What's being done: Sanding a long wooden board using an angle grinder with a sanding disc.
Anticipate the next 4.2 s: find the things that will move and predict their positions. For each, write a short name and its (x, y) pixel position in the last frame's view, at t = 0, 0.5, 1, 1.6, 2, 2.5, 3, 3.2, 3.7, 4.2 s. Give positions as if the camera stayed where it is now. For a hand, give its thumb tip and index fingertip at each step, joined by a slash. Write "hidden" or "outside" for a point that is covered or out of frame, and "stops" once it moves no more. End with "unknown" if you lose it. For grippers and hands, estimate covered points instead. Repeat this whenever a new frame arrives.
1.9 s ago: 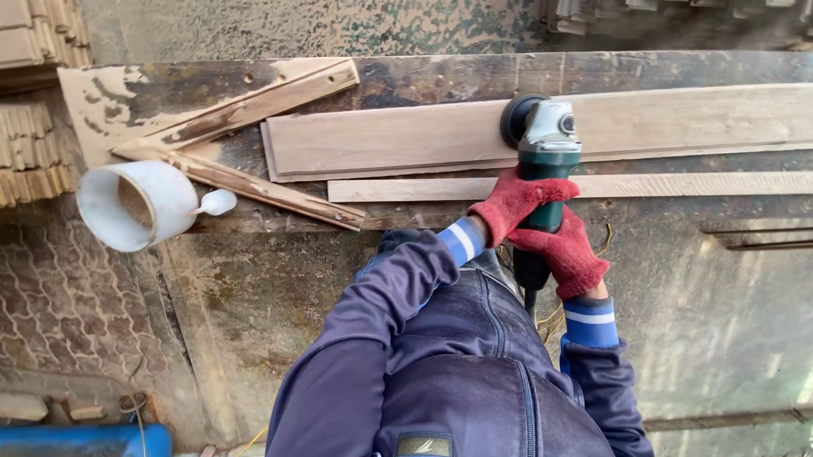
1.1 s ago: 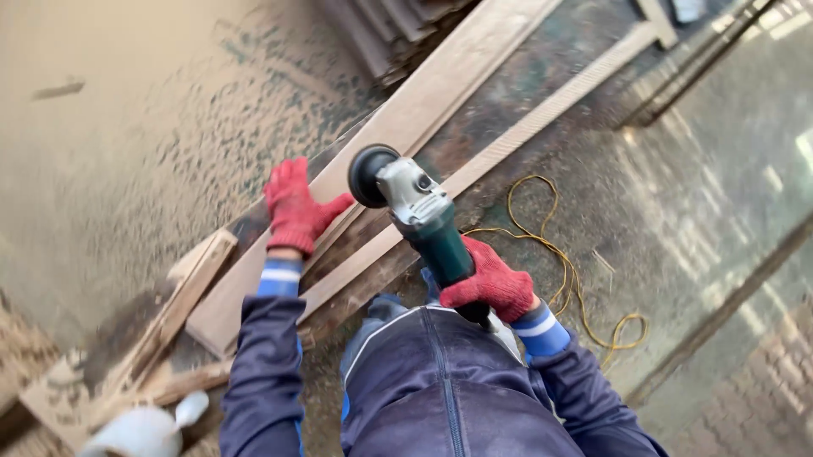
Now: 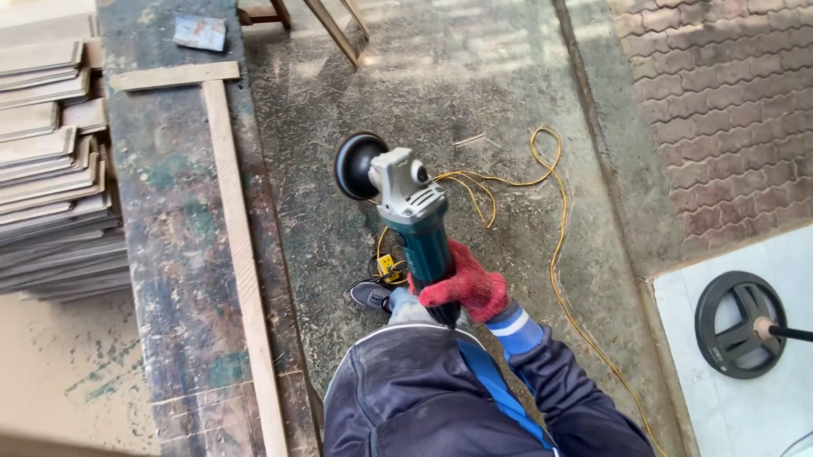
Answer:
teal angle grinder with sanding disc: (419, 226) (377, 219) (369, 211) (382, 257) (340, 310) (313, 333) (288, 426) (306, 434) (311, 414) outside
long wide wooden board: (110, 386) outside (227, 399) (279, 346) (245, 388) (296, 240) (249, 288) stops
left hand: (58, 395)/(61, 416) outside (244, 400)/(257, 394) (287, 345)/(284, 331) (255, 385)/(290, 357) outside (326, 456)/(297, 425) (310, 426)/(313, 402) (322, 400)/(314, 377) (330, 444)/(330, 421)
right hand: (422, 307)/(411, 264) (393, 298)/(376, 262) (395, 306)/(370, 255) (381, 283)/(348, 265) (365, 334)/(328, 312) (366, 389)/(340, 358) (354, 455)/(327, 423) outside/(343, 443) (363, 451)/(350, 427) outside

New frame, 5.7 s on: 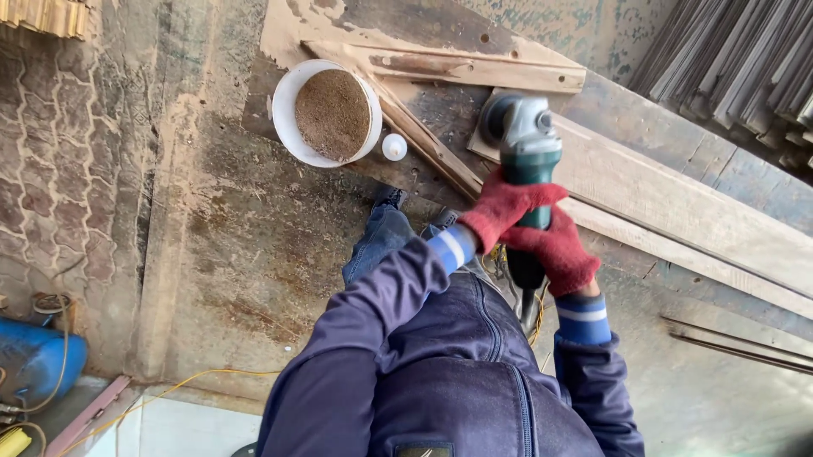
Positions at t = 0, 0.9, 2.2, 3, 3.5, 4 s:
teal angle grinder with sanding disc: (528, 175) (536, 200) (530, 199) (619, 221) (521, 171) (671, 251)
left hand: (561, 184)/(546, 187) (549, 198)/(541, 201) (551, 226)/(540, 208) (638, 235)/(620, 217) (545, 176)/(508, 161) (686, 266)/(669, 239)
right hand: (494, 239)/(513, 219) (494, 262)/(517, 241) (493, 255)/(517, 231) (584, 268)/(597, 257) (504, 238)/(517, 213) (634, 281)/(640, 281)

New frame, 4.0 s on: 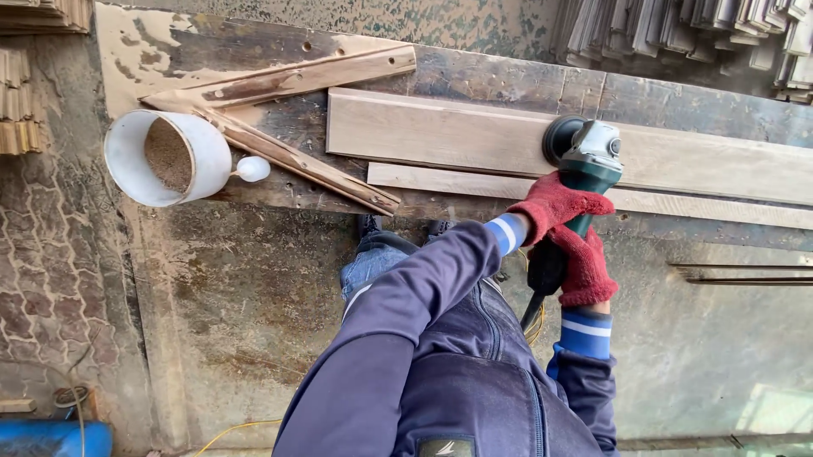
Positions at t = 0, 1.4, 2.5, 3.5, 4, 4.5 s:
teal angle grinder with sanding disc: (581, 187) (523, 200) (546, 190) (433, 160) (461, 170) (495, 162)
left hand: (601, 197)/(584, 176) (546, 212)/(531, 194) (567, 198)/(556, 182) (468, 166)/(454, 155) (490, 179)/(477, 165) (518, 163)/(508, 155)
right hand: (549, 227)/(560, 226) (493, 253)/(507, 237) (511, 239)/(526, 226) (414, 227)/(431, 203) (436, 231)/(452, 214) (472, 224)/(484, 206)

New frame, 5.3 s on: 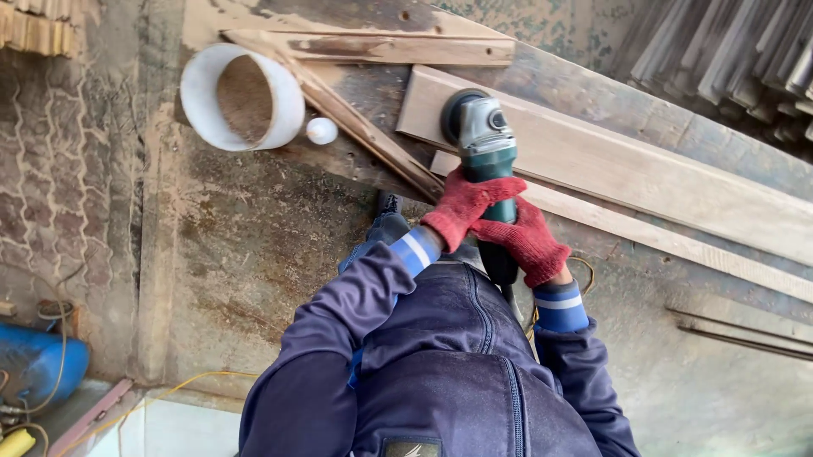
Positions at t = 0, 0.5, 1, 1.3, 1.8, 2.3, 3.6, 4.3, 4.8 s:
teal angle grinder with sanding disc: (489, 168) (570, 199) (497, 186) (446, 167) (621, 223) (623, 225) (618, 237) (696, 276) (709, 275)
long wide wooden board: (642, 174) (642, 174) (642, 174) (642, 174) (642, 174) (642, 174) (642, 174) (642, 174) (599, 172)
left hand: (520, 183)/(502, 171) (596, 227)/(585, 203) (523, 197)/(507, 179) (477, 173)/(449, 168) (656, 251)/(628, 221) (545, 169)/(539, 159) (647, 259)/(619, 241) (705, 311)/(681, 280) (569, 145)/(564, 114)
right hand: (468, 231)/(486, 208) (529, 247)/(543, 238) (465, 243)/(485, 224) (428, 232)/(450, 204) (579, 268)/(588, 260) (585, 277)/(599, 255) (593, 295)/(607, 263) (656, 320)/(667, 299) (660, 322)/(674, 293)

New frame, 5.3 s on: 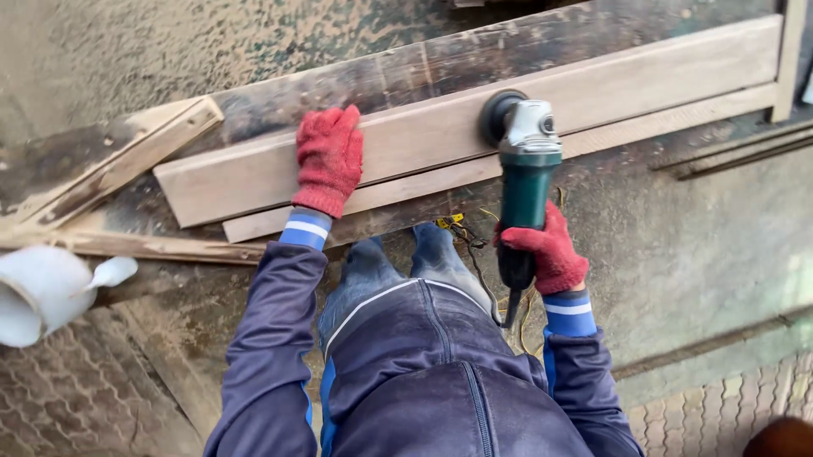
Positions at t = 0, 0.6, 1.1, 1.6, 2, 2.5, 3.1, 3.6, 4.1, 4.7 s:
teal angle grinder with sanding disc: (527, 178) (430, 188) (507, 162) (435, 200) (513, 187) (445, 203) (398, 212) (535, 151) (445, 180) (414, 189)
left hand: (363, 131)/(356, 110) (297, 144)/(278, 128) (287, 143)/(277, 128) (289, 142)/(279, 127) (286, 140)/(277, 126) (286, 140)/(277, 127) (287, 136)/(278, 121) (288, 138)/(278, 123) (294, 137)/(282, 122) (300, 144)/(287, 125)
right hand: (487, 244)/(506, 208) (412, 257)/(427, 211) (470, 227)/(486, 198) (418, 264)/(437, 222) (474, 250)/(492, 219) (421, 266)/(437, 224) (388, 277)/(400, 226) (499, 214)/(514, 182) (419, 249)/(436, 203) (400, 249)/(415, 205)

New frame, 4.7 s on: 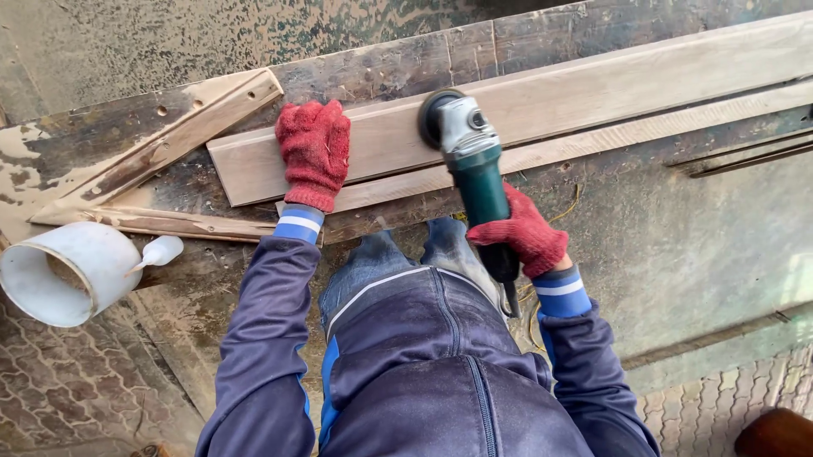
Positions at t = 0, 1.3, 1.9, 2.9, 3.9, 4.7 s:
teal angle grinder with sanding disc: (478, 178) (511, 193) (557, 177) (463, 184) (673, 143) (417, 201)
long wide wooden board: (521, 107) (528, 101) (505, 111) (527, 98) (544, 106) (535, 78)
left hand: (356, 128)/(343, 108) (360, 126)/(350, 108) (358, 125)/(347, 108) (351, 102)/(344, 106) (367, 119)/(364, 96) (329, 133)/(317, 104)
right hand: (462, 239)/(475, 195) (490, 257)/(501, 209) (527, 244)/(534, 202) (458, 255)/(463, 197) (653, 197)/(639, 160) (413, 267)/(422, 214)

